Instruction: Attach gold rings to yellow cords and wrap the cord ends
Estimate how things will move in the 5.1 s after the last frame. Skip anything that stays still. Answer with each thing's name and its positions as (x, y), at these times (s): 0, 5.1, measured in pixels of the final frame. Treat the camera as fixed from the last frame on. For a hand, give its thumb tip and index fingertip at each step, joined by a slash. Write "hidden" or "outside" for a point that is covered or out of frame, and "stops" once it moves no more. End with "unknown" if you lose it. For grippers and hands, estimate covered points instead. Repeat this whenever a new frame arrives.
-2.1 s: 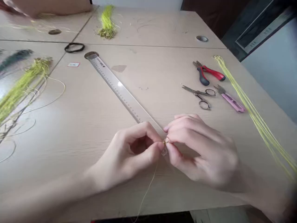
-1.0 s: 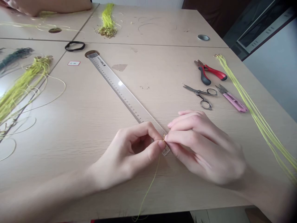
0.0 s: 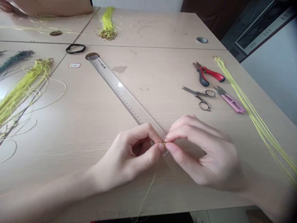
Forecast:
clear plastic ruler: (127, 100) (138, 174)
right hand: (171, 144)/(171, 147) outside

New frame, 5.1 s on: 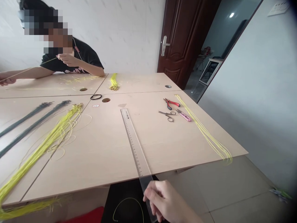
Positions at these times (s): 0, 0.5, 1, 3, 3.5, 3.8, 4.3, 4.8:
clear plastic ruler: (136, 149) (178, 127) (226, 162) (222, 95) (221, 98) (221, 98) (209, 94) (168, 82)
yellow cord with gold ring: hidden hidden (108, 190) (156, 184) (160, 180) (162, 179) (158, 181) (156, 163)
right hand: (146, 188)/(145, 204) (158, 201)/(154, 175) (180, 169)/(183, 159) (179, 142)/(181, 147) (181, 144)/(182, 148) (183, 142)/(184, 146) (175, 143)/(176, 146) (155, 128)/(156, 132)

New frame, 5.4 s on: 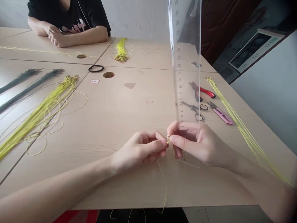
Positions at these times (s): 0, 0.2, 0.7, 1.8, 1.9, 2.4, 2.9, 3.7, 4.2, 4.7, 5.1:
clear plastic ruler: (187, 74) (186, 79) (188, 87) (188, 85) (206, 89) (198, 117) (188, 125) (182, 125) (185, 127) (188, 127) (187, 128)
yellow cord with gold ring: (160, 166) (159, 165) (158, 165) (156, 166) (157, 165) (160, 152) (157, 135) (159, 135) stops
left hand: (169, 141)/(165, 149) (168, 141)/(163, 150) (164, 138)/(160, 148) (162, 136)/(158, 145) (160, 134)/(157, 143) (155, 130)/(155, 138) (158, 133)/(159, 141) (159, 136)/(162, 142) stops
right hand: (169, 136)/(171, 144) (167, 133)/(168, 141) (164, 137)/(162, 143) (169, 132)/(168, 142) (178, 125)/(176, 135) (180, 127)/(183, 121) (174, 133)/(186, 123) (187, 131)/(190, 125) (177, 134)/(189, 124) (180, 135)/(187, 123) (179, 136)/(185, 124)

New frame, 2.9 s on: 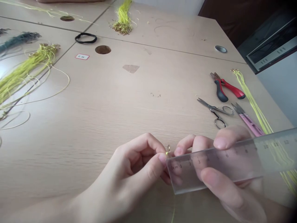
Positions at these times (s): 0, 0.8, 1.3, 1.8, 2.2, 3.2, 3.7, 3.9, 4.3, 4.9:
left hand: (171, 156)/(173, 172) (174, 164)/(178, 177) (172, 165)/(176, 179) (172, 165)/(176, 180) (172, 165)/(177, 180) (171, 164)/(176, 181) (171, 163)/(176, 177) (170, 164)/(175, 179) (171, 163)/(176, 178) (170, 165)/(175, 180)

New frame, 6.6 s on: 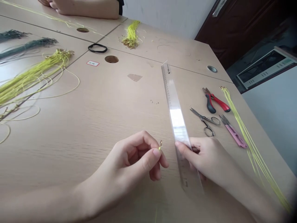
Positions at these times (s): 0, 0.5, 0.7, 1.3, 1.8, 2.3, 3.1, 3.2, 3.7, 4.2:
yellow cord with gold ring: (160, 149) (171, 174) (169, 168) (169, 168) (170, 170) (173, 173) stops
left hand: (161, 150)/(160, 164) (164, 176)/(163, 189) (164, 170)/(162, 183) (168, 168)/(166, 181) (169, 171)/(165, 182) (169, 175)/(164, 188) (168, 177)/(165, 188) (168, 175)/(165, 187) (169, 175)/(165, 186) (168, 176)/(163, 187)
right hand: (175, 143)/(198, 161) (177, 166)/(183, 182) (174, 167)/(181, 179) (176, 168)/(181, 181) (178, 174)/(175, 174) (178, 173)/(187, 191) (177, 173)/(188, 192) (177, 172)/(187, 191) (177, 172)/(186, 188) (175, 175)/(186, 189)

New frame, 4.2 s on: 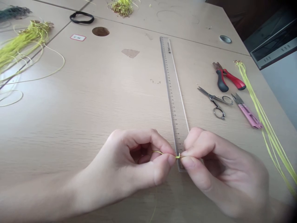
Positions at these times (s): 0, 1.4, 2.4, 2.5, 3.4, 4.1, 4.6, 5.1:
left hand: (173, 160)/(167, 172) (174, 163)/(168, 172) (173, 160)/(169, 173) (174, 159)/(168, 172) (174, 161)/(166, 172) (175, 163)/(166, 174) (175, 162)/(166, 172) (173, 168)/(164, 178)
right hand: (181, 159)/(195, 173) (182, 158)/(195, 175) (183, 157)/(195, 175) (184, 158)/(197, 177) (184, 160)/(195, 178) (181, 162)/(192, 177) (181, 161)/(190, 176) (181, 162)/(191, 179)

